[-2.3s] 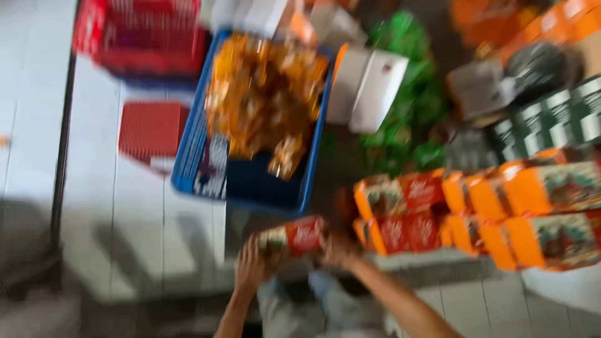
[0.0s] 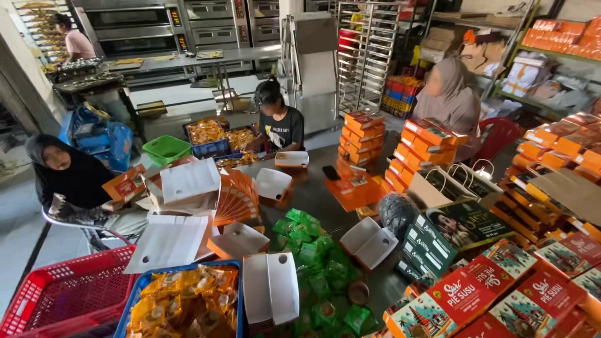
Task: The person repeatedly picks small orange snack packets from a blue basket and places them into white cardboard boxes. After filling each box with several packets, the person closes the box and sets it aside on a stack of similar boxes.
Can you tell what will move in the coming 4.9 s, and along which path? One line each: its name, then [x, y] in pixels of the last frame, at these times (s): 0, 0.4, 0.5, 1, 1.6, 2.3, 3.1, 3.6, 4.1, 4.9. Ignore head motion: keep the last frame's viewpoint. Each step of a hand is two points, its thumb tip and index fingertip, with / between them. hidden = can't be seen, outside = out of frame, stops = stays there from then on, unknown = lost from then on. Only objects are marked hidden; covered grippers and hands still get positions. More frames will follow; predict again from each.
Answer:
orange Pie Susu box with white interior: [270, 287] [270, 287] [270, 287] [273, 280] outside outside outside stops

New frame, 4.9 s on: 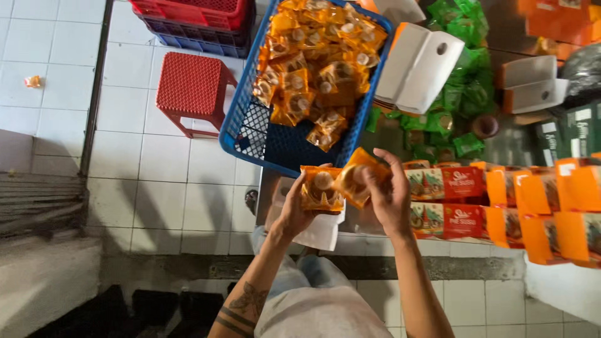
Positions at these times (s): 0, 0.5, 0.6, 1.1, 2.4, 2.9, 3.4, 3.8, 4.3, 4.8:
bunch of orange snack packets: [329, 188] [340, 216] [333, 217] [284, 195] [292, 221] stops
bunch of orange snack packets: hidden hidden hidden hidden hidden hidden [282, 111] [265, 138] [258, 162] [271, 194]
left hand: [303, 168]/[329, 169] [316, 199]/[338, 194] [312, 202]/[332, 197] [258, 174]/[298, 178] [294, 221]/[286, 208] [293, 133]/[293, 118] [291, 122]/[285, 117] [257, 136]/[255, 132] [241, 164]/[237, 162] [238, 171]/[261, 176]
right hand: [366, 176]/[376, 160] [367, 204]/[367, 186] [350, 211]/[361, 186] [347, 182]/[348, 186] [283, 226]/[300, 222] [325, 121]/[337, 105] [318, 110]/[324, 107] [294, 91]/[295, 91] [288, 93]/[290, 93] [277, 181]/[274, 178]

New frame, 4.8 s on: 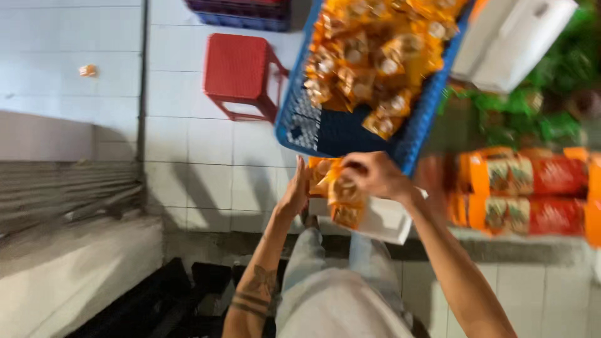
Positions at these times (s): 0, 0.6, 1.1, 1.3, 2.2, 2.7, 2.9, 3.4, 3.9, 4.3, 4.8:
bunch of orange snack packets: [335, 188] [374, 209] [372, 214] stops
bunch of orange snack packets: hidden hidden hidden hidden [395, 55] [401, 51] [406, 43] [409, 64] [382, 143] [374, 187] [383, 234]
left hand: [298, 162]/[319, 164] [371, 210]/[367, 189] [348, 228]/[368, 205] [348, 228]/[364, 205] [362, 157]/[364, 147] [358, 42]/[333, 30] [355, 48]/[339, 34] [355, 94]/[339, 81] [344, 135]/[366, 138] [346, 167]/[373, 174] [349, 212]/[382, 225]
right hand: [344, 176]/[340, 172] [378, 210]/[380, 204] [368, 212]/[379, 218] [366, 205]/[374, 216] [397, 125]/[401, 125] [409, 58]/[409, 56] [418, 44]/[417, 49] [427, 67]/[426, 72] [419, 147]/[418, 146] [388, 177]/[410, 156] [376, 255]/[403, 206]

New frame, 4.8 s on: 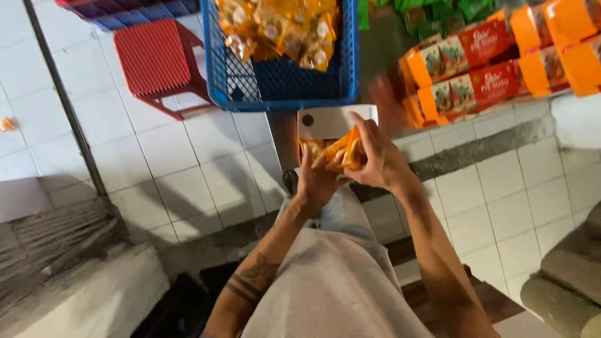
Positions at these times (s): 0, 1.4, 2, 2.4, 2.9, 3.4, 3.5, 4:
bunch of orange snack packets: [342, 152] [357, 150] [351, 150] [353, 151] [353, 149] hidden hidden hidden
left hand: [304, 146]/[341, 147] [356, 143]/[356, 141] [333, 183]/[341, 149] [326, 185]/[337, 154] [313, 144]/[292, 123] [293, 146]/[304, 135] [296, 150]/[303, 140] [322, 156]/[319, 123]
right hand: [344, 176]/[350, 118] [356, 158]/[353, 165] [349, 146]/[366, 136] [349, 163]/[366, 143] [362, 140]/[377, 125] [376, 141]/[373, 132] [366, 142]/[365, 127] [338, 155]/[348, 119]

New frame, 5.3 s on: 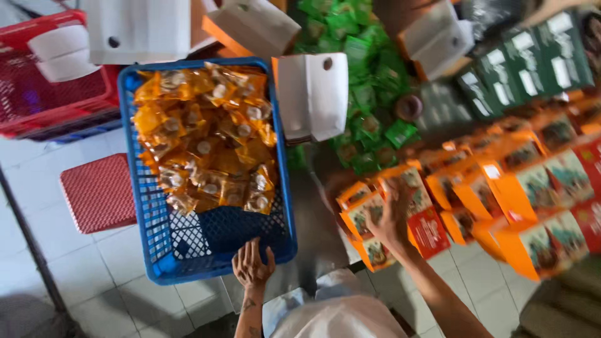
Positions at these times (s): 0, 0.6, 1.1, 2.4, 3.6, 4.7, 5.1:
orange Pie Susu box with white interior: [312, 96] [325, 77] [292, 255] [258, 294] stops
bunch of orange snack packets: hidden hidden hidden [198, 194] [122, 273] [138, 273] [139, 268]
left hand: [267, 251]/[260, 243] [269, 249]/[262, 243] [264, 252]/[263, 241] [170, 288]/[169, 278] [108, 269]/[135, 247] [127, 268]/[151, 247] [127, 260]/[151, 244]
right hand: [369, 207]/[383, 185] [367, 81]/[368, 84] [309, 233]/[294, 230] [220, 194]/[219, 182] [173, 189]/[190, 188] [174, 182]/[186, 181] [155, 208]/[169, 209]

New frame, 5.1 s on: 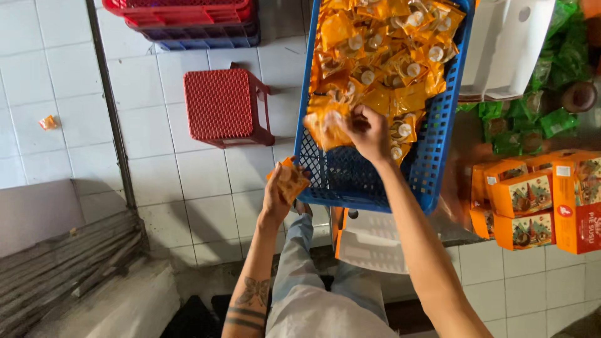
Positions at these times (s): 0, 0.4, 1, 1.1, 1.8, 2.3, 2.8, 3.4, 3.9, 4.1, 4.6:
orange Pie Susu box with white interior: [371, 240] [371, 240] [371, 240] [371, 240] [371, 240] [371, 240] [371, 240] [384, 235] [377, 238] stops
bunch of orange snack packets: [289, 180] [345, 214] [347, 239] [340, 251] [316, 262] [369, 278] [380, 263] [353, 241] stops
orange snack packet: hidden hidden hidden hidden hidden hidden hidden hidden hidden [334, 93] [338, 136]
orange snack packet: hidden hidden hidden hidden hidden hidden hidden [369, 133] [369, 133] [366, 134] [391, 142]
left hand: [276, 170]/[293, 162] [319, 175]/[364, 186] [330, 214]/[363, 221] [329, 228]/[350, 230] [306, 254]/[324, 247] [338, 262]/[376, 253] [351, 249]/[336, 240] [344, 244]/[337, 231] [336, 128]/[331, 119] [354, 94]/[329, 85] [340, 136]/[325, 131]
right hand: [336, 122]/[345, 128] [380, 187]/[382, 187] [348, 270]/[340, 227] [341, 296]/[326, 216] [351, 158]/[351, 157] [377, 267]/[380, 256] [375, 251]/[375, 256] [351, 235]/[363, 237] [369, 143]/[376, 146] [357, 132]/[384, 122] [389, 132]/[402, 127]

